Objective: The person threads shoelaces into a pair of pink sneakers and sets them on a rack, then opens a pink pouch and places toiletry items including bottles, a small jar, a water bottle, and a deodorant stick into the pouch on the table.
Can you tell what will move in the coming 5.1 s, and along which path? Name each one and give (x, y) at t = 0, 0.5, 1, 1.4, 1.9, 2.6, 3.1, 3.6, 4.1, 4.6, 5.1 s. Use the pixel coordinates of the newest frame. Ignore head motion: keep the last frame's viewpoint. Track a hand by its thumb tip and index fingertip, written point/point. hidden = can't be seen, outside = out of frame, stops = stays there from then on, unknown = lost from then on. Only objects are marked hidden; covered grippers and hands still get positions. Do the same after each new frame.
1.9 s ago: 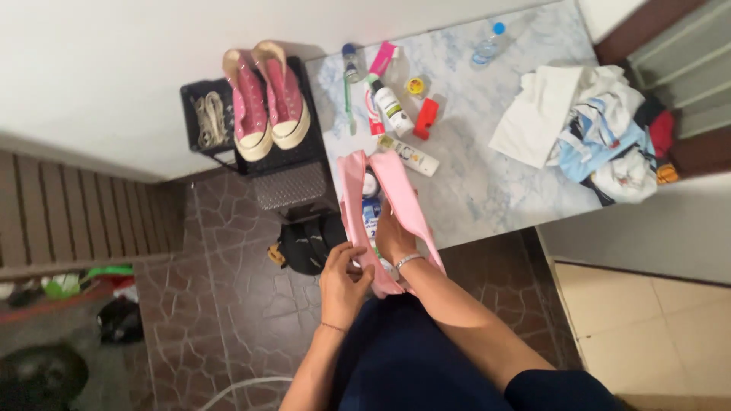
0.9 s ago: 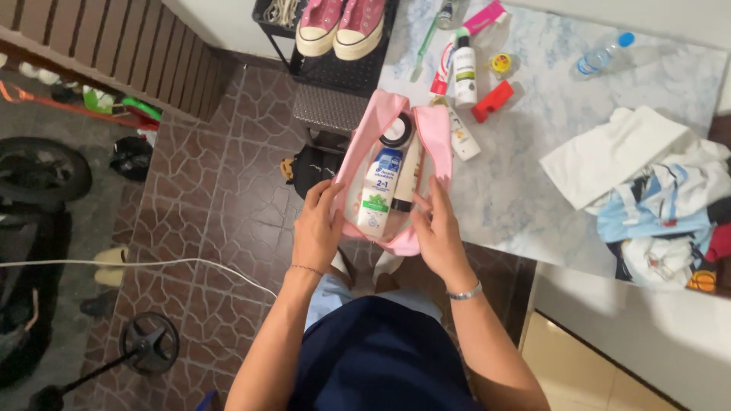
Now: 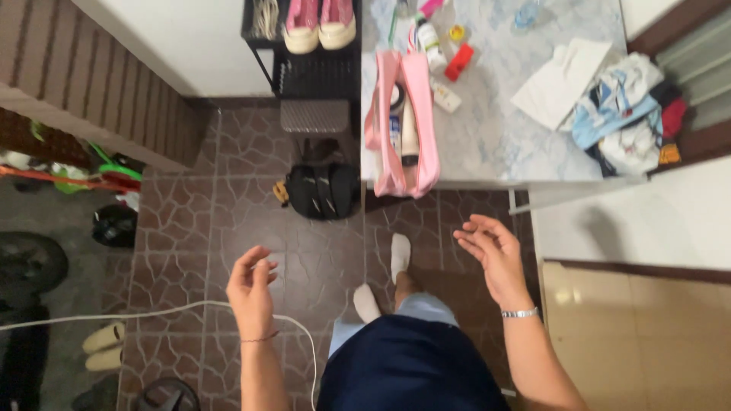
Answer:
white spray bottle with yellow top: (443, 96) (443, 96) (443, 96) (443, 96) (443, 96) (443, 96) (443, 96) (443, 96) (423, 120) (450, 119) (510, 328)
left hand: (264, 262)/(261, 248) (250, 285)/(247, 270) (326, 263)/(323, 246) (541, 242)/(539, 226) (595, 214)/(593, 201) (451, 163)/(451, 151) (372, 158)/(372, 146) (368, 173)/(362, 163) (442, 194)/(431, 184) (454, 201)/(436, 189) (503, 376)/(481, 364)
right hand: (476, 232)/(471, 220) (495, 240)/(490, 225) (589, 241)/(582, 229) (708, 256)/(702, 244) (722, 260)/(716, 249) (605, 176)/(598, 168) (549, 126)/(538, 120) (498, 111)/(491, 111) (432, 127)/(436, 111) (471, 129)/(465, 120) (537, 328)/(514, 321)

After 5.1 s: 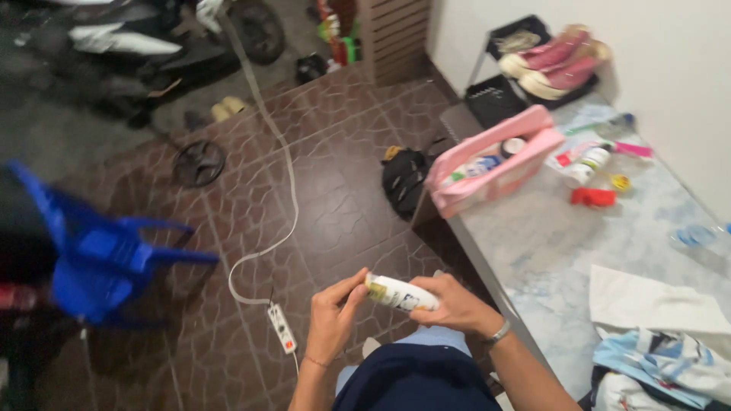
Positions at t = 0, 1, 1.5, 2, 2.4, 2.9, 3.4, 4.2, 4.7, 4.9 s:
white spray bottle with yellow top: (401, 293) (272, 244) (269, 171) (219, 141) (200, 157) (236, 131) (255, 112) (356, 71) (396, 59) (411, 50)
left hand: (364, 284)/(364, 267) (274, 249)/(255, 231) (292, 182)/(285, 177) (241, 147)/(239, 143) (222, 147)/(233, 139) (183, 159)/(194, 153) (155, 145)/(165, 141) (272, 70)/(280, 68) (325, 34)/(335, 35) (356, 19)/(366, 23)
right hand: (412, 315)/(408, 298) (294, 269)/(291, 254) (291, 173)/(281, 168) (249, 142)/(245, 139) (211, 166)/(224, 126) (251, 128)/(262, 105) (284, 89)/(277, 96) (389, 55)/(374, 68) (429, 62)/(427, 65) (454, 72)/(453, 66)

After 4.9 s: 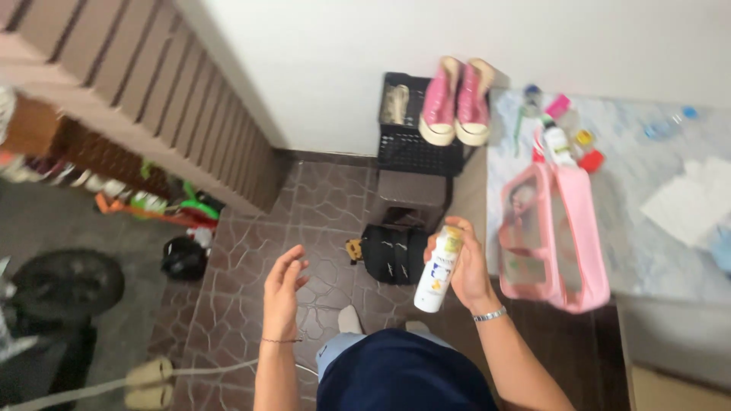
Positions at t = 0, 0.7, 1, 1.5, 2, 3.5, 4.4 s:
pink toiletry pouch: (554, 236) (554, 236) (554, 236) (546, 226) (542, 221) (542, 213) (542, 213)
white spray bottle with yellow top: (439, 269) (609, 300) (663, 267) (589, 214) (587, 229) hidden hidden
left hand: (296, 264)/(301, 250) (359, 226)/(367, 220) (413, 239)/(420, 231) (573, 236)/(580, 218) (552, 222)/(555, 204) (592, 238)/(613, 221) outside
right hand: (467, 231)/(448, 222) (629, 297)/(671, 285) (655, 274)/(693, 263) (580, 214)/(593, 198) (579, 218)/(583, 205) (635, 236)/(640, 220) (642, 323)/(637, 308)

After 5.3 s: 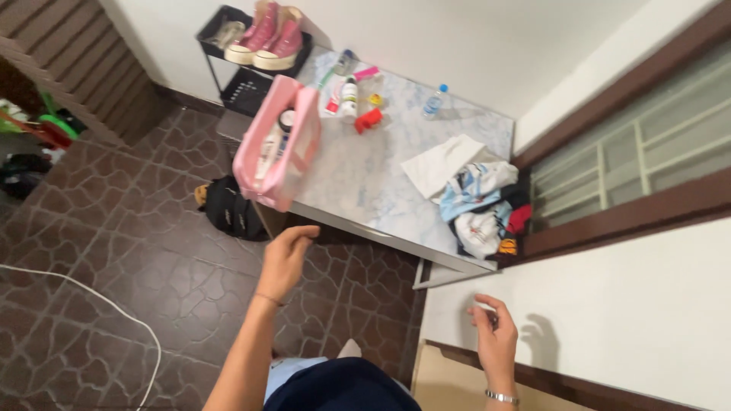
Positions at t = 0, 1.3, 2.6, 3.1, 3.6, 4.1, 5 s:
roll-on deodorant with blue cap: (344, 62) (344, 62) (344, 62) (344, 62) (330, 56) (280, 43) outside
left hand: (306, 239)/(314, 228) (271, 195)/(278, 185) (147, 159)/(153, 152) (208, 120)/(213, 116) (220, 118)/(225, 116) (194, 166)/(199, 158) outside
right hand: (477, 310)/(477, 300) (425, 240)/(424, 231) (330, 106)/(330, 103) (329, 58)/(328, 42) (316, 62)/(319, 51) (272, 38)/(282, 28) outside

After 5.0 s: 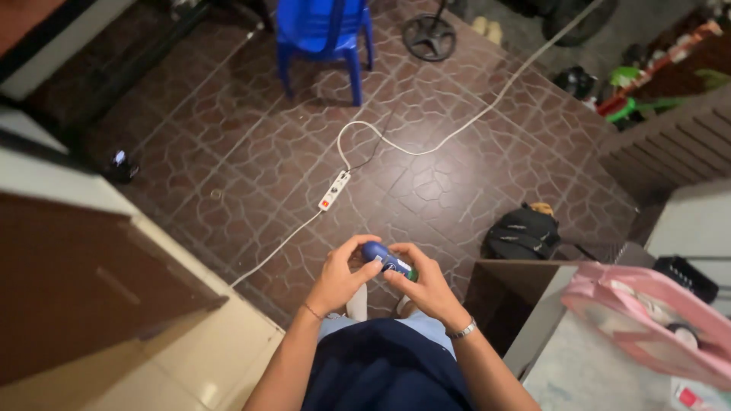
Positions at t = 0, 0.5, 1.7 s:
roll-on deodorant with blue cap: (388, 260) (404, 245) (578, 164)
left hand: (379, 264)/(378, 241) (406, 224)/(409, 214) (618, 143)/(611, 127)
right hand: (386, 275)/(389, 253) (406, 251)/(401, 254) (588, 157)/(596, 152)

